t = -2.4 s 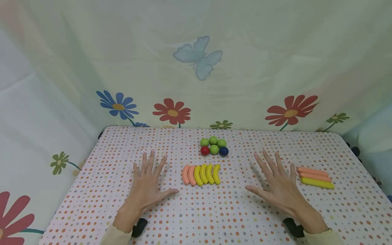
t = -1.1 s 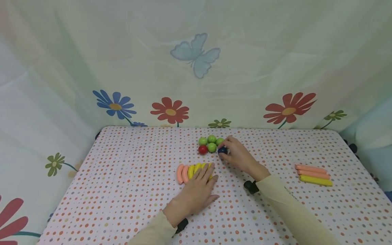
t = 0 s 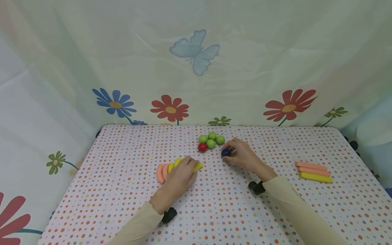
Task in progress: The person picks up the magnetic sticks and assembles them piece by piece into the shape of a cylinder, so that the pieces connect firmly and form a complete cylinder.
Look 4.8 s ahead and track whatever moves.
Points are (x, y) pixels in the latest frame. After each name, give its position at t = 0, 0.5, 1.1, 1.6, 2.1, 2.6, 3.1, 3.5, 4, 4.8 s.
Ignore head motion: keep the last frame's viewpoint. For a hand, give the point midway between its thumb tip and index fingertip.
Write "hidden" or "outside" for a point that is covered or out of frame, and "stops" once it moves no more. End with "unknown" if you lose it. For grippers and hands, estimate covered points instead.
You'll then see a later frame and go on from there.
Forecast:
blue magnetic ball: (226, 154) (216, 162) (214, 164) (222, 171) (230, 177) (230, 177) (232, 171) (232, 166) (230, 167) (229, 178)
red magnetic ball: (202, 148) (202, 148) (202, 148) (202, 148) (204, 147) (201, 158) (201, 169) (204, 168) stops
curved yellow magnetic stick: (196, 167) (201, 168) (202, 168) (208, 173) (215, 179) (215, 178) (217, 169) (217, 162) (217, 163) (216, 167)
left hand: (206, 168) (211, 169) (212, 169) (213, 160) (214, 150) (210, 160) (210, 170) (214, 169) stops
right hand: (231, 155) (222, 165) (219, 167) (227, 173) (235, 180) (235, 180) (238, 173) (237, 168) (236, 168) (227, 169)

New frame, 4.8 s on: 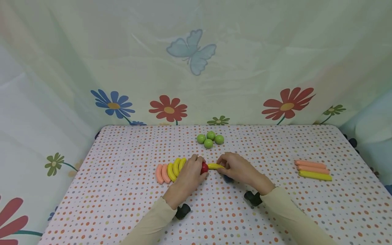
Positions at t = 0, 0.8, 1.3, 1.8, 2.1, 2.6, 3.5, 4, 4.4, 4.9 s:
blue magnetic ball: (228, 178) (239, 177) (239, 176) (233, 175) (233, 175) (233, 177) (247, 199) (245, 199) (231, 193) (229, 191)
red magnetic ball: (204, 167) (216, 162) (215, 162) (210, 161) (210, 161) (211, 161) (241, 170) (241, 169) (233, 165) (232, 164)
green magnetic ball: (208, 144) (208, 144) (208, 144) (208, 144) (208, 144) (208, 144) (208, 153) (207, 158) stops
curved yellow magnetic stick: (215, 166) (228, 163) (228, 163) (222, 162) (222, 162) (218, 163) (252, 187) (250, 187) (239, 183) (237, 182)
curved yellow magnetic stick: (182, 165) (191, 165) (197, 165) (202, 163) (202, 163) (202, 163) (226, 165) (227, 164) (220, 159) (219, 158)
left hand: (215, 169) (196, 162) (204, 166) (211, 165) (210, 165) (211, 166) (219, 144) (214, 158) (216, 164) (218, 162)
right hand: (226, 168) (240, 167) (239, 166) (233, 164) (232, 164) (218, 164) (246, 172) (246, 172) (238, 167) (237, 166)

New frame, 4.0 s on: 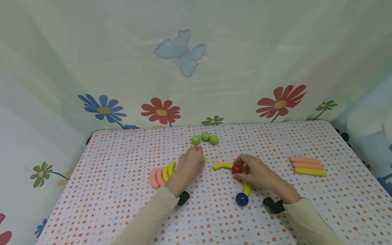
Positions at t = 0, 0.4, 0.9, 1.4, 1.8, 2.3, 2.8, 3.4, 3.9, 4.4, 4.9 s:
blue magnetic ball: (242, 199) (228, 193) (225, 192) (225, 191) (224, 191) (223, 191) (223, 190) (223, 191) (202, 187) (195, 183) (194, 184)
red magnetic ball: (237, 169) (229, 166) (228, 165) (228, 165) (228, 165) (228, 165) (229, 165) (229, 165) (227, 173) (224, 177) (222, 182)
curved yellow magnetic stick: (247, 186) (235, 183) (233, 182) (233, 182) (233, 182) (232, 181) (232, 182) (231, 185) (213, 188) (205, 188) (209, 192)
curved yellow magnetic stick: (223, 165) (215, 161) (215, 159) (215, 159) (216, 160) (216, 159) (217, 159) (216, 160) (217, 164) (218, 168) (218, 171)
curved yellow magnetic stick: (171, 169) (171, 169) (171, 169) (171, 169) (178, 169) (187, 169) (195, 167) (193, 170) (194, 170) (195, 166) (194, 169)
left hand: (210, 159) (212, 165) (214, 163) (208, 162) (184, 166) (198, 170) (206, 167) stops
right hand: (242, 172) (234, 167) (233, 166) (234, 167) (234, 166) (235, 167) (236, 166) (230, 193) (210, 188) (203, 185) (214, 162)

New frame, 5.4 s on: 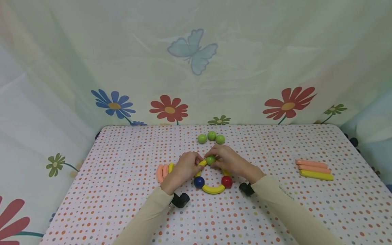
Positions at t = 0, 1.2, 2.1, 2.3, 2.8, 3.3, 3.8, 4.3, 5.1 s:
straight pink magnetic stick: (312, 163) (312, 163) (312, 163) (312, 163) (312, 163) (310, 163) (309, 162) (266, 151) (212, 150)
right hand: (216, 162) (234, 186) (218, 161) (217, 161) (218, 161) (291, 158) (316, 161) (270, 152) (220, 148)

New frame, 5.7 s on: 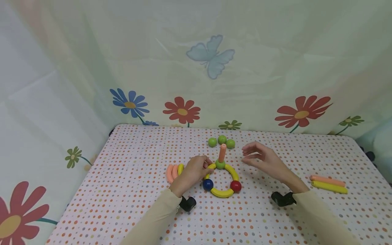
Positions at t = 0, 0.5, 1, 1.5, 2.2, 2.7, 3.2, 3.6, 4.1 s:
straight pink magnetic stick: (328, 180) (327, 181) (323, 174) (264, 167) (240, 176) stops
straight yellow magnetic stick: (330, 186) (330, 186) (330, 186) (330, 186) (330, 186) (330, 186) (330, 186) (326, 186) (263, 156)
right hand: (252, 156) (322, 173) (328, 173) (269, 169) (247, 176) (271, 175) (329, 182) (331, 183) (269, 156)

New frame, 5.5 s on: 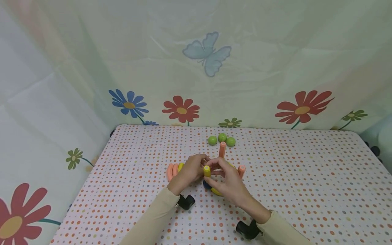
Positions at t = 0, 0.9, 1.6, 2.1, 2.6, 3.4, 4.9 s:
green magnetic ball: (230, 142) (230, 142) (233, 151) (232, 154) (239, 131) (224, 140) (226, 141)
right hand: (214, 172) (239, 141) (240, 152) (238, 156) (244, 134) (230, 145) (238, 142)

